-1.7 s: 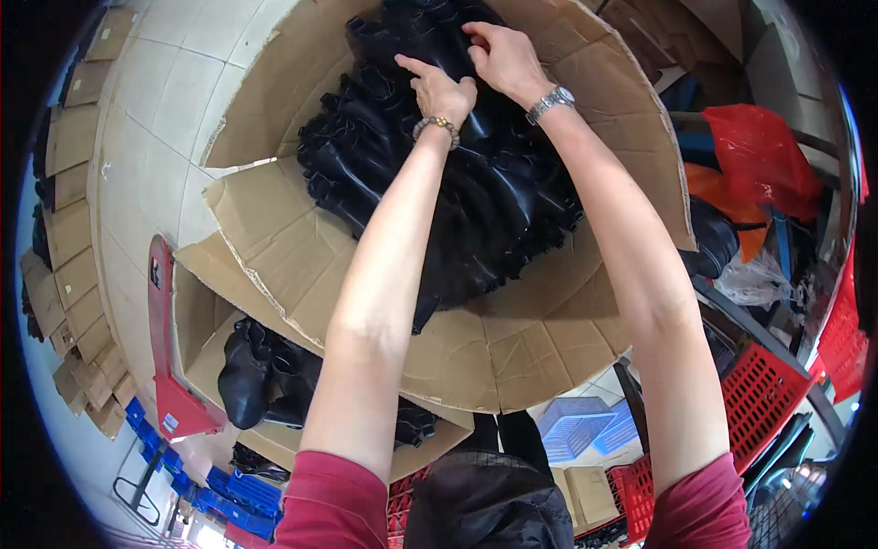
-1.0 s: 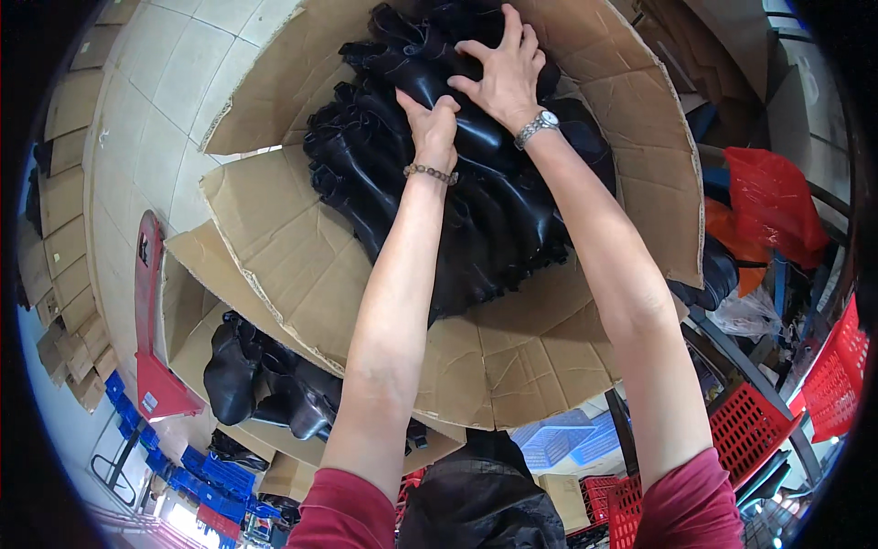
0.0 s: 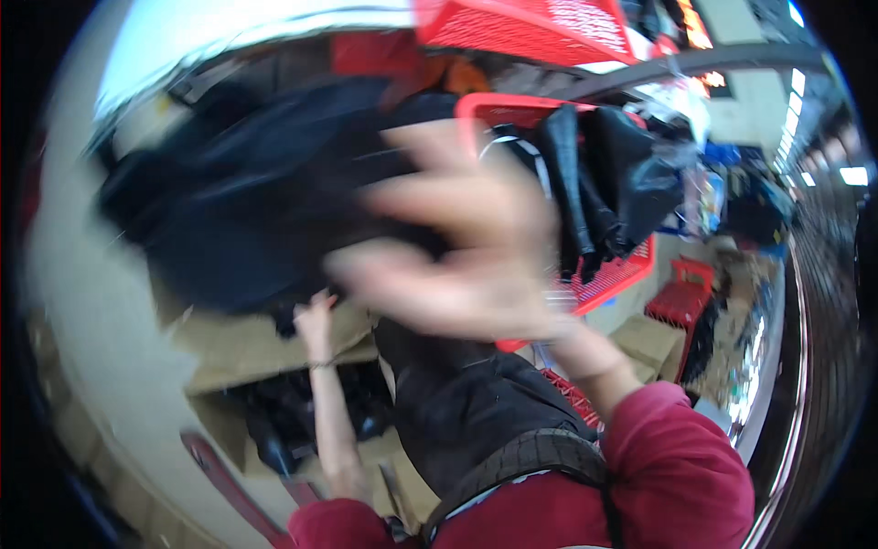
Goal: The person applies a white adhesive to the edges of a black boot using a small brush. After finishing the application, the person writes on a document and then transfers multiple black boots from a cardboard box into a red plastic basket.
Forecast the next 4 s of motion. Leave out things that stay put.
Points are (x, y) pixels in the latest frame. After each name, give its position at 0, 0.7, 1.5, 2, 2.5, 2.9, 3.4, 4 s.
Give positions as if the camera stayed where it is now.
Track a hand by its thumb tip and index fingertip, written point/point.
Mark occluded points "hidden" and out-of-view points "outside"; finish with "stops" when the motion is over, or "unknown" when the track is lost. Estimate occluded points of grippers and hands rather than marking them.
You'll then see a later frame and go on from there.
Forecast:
stack of black boot uppers: (268, 192) (642, 183) (646, 196) stops
black leather boot upper: hidden (290, 277) (290, 268) (336, 291) (325, 295) (517, 398) (663, 216) hidden
black leather boot upper: hidden hidden (260, 293) (260, 293) (236, 254) (248, 310) (561, 227) (554, 264)
left hand: (325, 284)/(320, 268) (324, 327)/(309, 315) (311, 296)/(288, 285) (281, 263)/(267, 262) (253, 283)/(247, 271) (249, 360)/(236, 351) (541, 297)/(552, 255) (542, 324)/(540, 274)
right hand: (395, 246)/(412, 194) (653, 234)/(653, 213) (291, 257)/(304, 241) (328, 277)/(320, 267) (310, 312)/(301, 304) (581, 379)/(596, 334) (655, 227)/(654, 231) (727, 264)/(724, 253)

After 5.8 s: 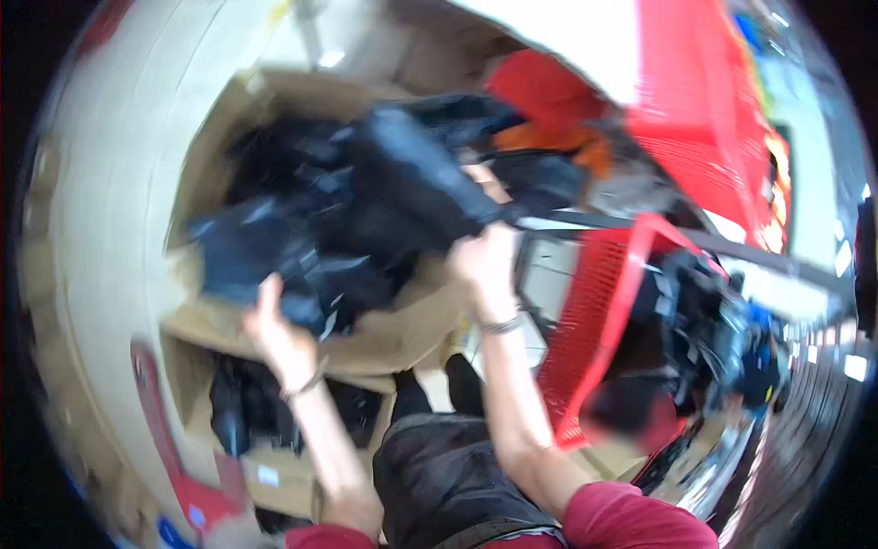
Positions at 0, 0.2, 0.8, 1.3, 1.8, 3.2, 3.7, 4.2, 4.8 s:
black leather boot uppers: (425, 165) (654, 81) (715, 25) (751, 54) stops
black leather boot upper: (268, 258) (296, 173) (682, 318) hidden hidden hidden hidden hidden hidden
black leather boot upper: hidden hidden (315, 355) (340, 284) (369, 161) hidden hidden hidden hidden
left hand: (295, 260)/(293, 246) (245, 224)/(255, 173) (690, 284)/(726, 252) (349, 288)/(295, 274) (295, 283)/(284, 232) (232, 287)/(212, 262) (236, 292)/(218, 266) stops
right hand: (484, 228)/(479, 185) (724, 247)/(761, 157) (737, 91)/(730, 76) (367, 105)/(344, 94) (413, 233)/(329, 173) (277, 236)/(275, 196) (281, 243)/(278, 214) (279, 235)/(269, 205) (277, 232)/(282, 183)

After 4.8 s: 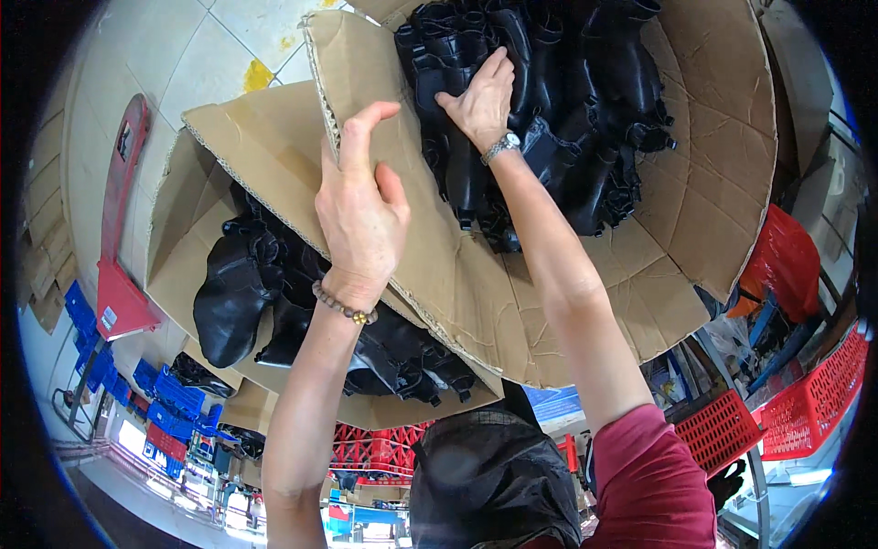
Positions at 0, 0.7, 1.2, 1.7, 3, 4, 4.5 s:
bundle of black boot uppers: hidden hidden hidden hidden (532, 30) (556, 42) (551, 21)
left hand: (375, 172)/(379, 108) (379, 169)/(387, 107) (357, 152)/(351, 104) (357, 127)/(337, 86) (375, 169)/(377, 119) (371, 173)/(377, 123) (371, 175)/(380, 127)
right hand: (442, 94)/(506, 47) (454, 83)/(487, 56) unknown

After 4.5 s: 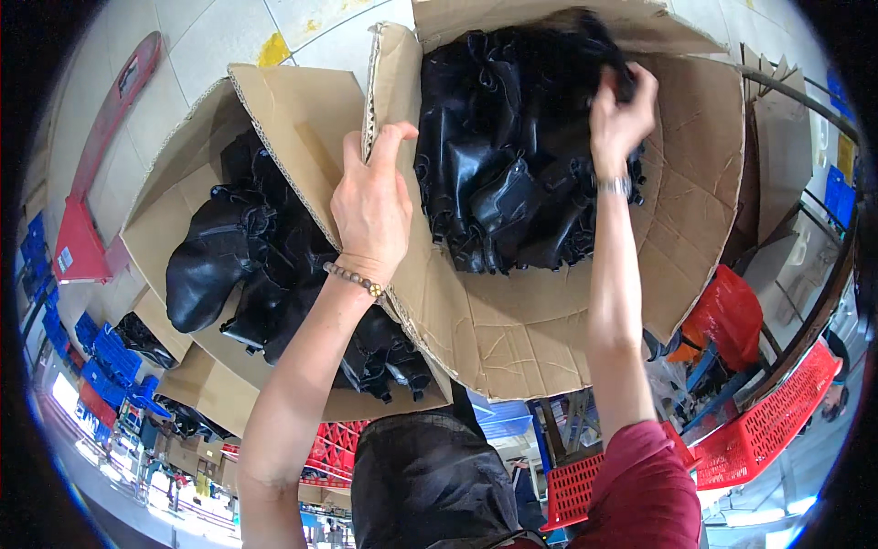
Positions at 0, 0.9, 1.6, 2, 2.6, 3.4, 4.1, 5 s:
bundle of black boot uppers: (569, 75) (546, 82) hidden (784, 503) (770, 441) (752, 468) stops
bundle of black boot uppers: hidden hidden hidden hidden (607, 105) (607, 105) (593, 94) hidden
left hand: (384, 172)/(406, 132) (391, 169)/(413, 130) (349, 138)/(363, 97) (352, 132)/(364, 85) (366, 146)/(378, 103) (383, 170)/(399, 124) (383, 170)/(412, 130) (381, 150)/(396, 109)
right hand: (602, 77)/(624, 70) (500, 80)/(537, 63) unknown

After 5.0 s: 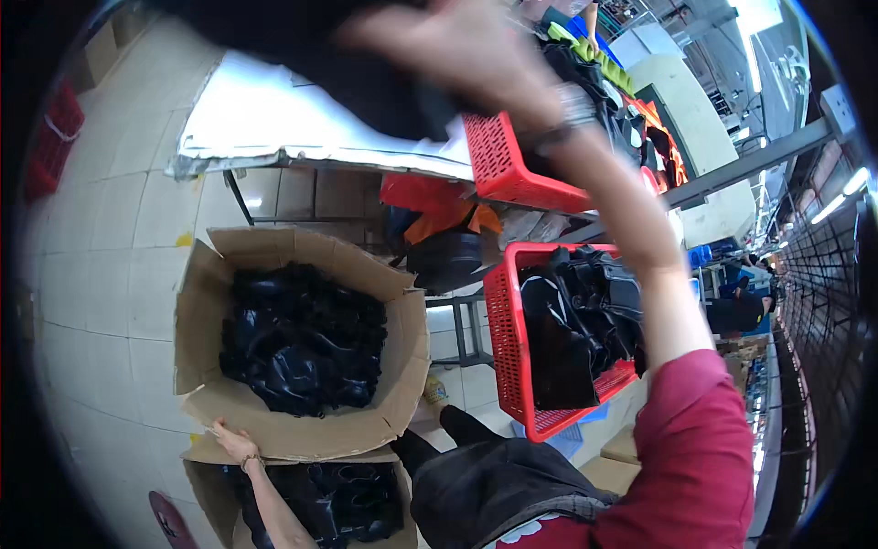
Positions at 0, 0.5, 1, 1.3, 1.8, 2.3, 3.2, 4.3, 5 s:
bundle of black boot uppers: (322, 48) (573, 76) hidden hidden hidden (578, 94) stops
black leather boot upper: hidden hidden (288, 295) (288, 295) (288, 287) (473, 525) (599, 406) (689, 348) (706, 318)
black leather boot upper: hidden hidden (273, 290) (273, 290) (276, 276) (378, 424) (615, 316) (615, 316) hidden
left hand: (250, 425)/(233, 409) (236, 437)/(217, 422) (239, 429)/(222, 416) (242, 429)/(227, 415) (240, 429)/(224, 414) (365, 487)/(315, 460) (580, 418)/(570, 402) (727, 369)/(691, 337) (745, 328)/(731, 273)
right hand: (387, 41)/(379, 4) (598, 66)/(601, 66) (379, 213)/(349, 198) (337, 272)/(312, 268) (308, 279)/(305, 280) (553, 424)/(517, 424) (622, 394)/(624, 384) (692, 359)/(682, 340) (689, 343)/(680, 343)

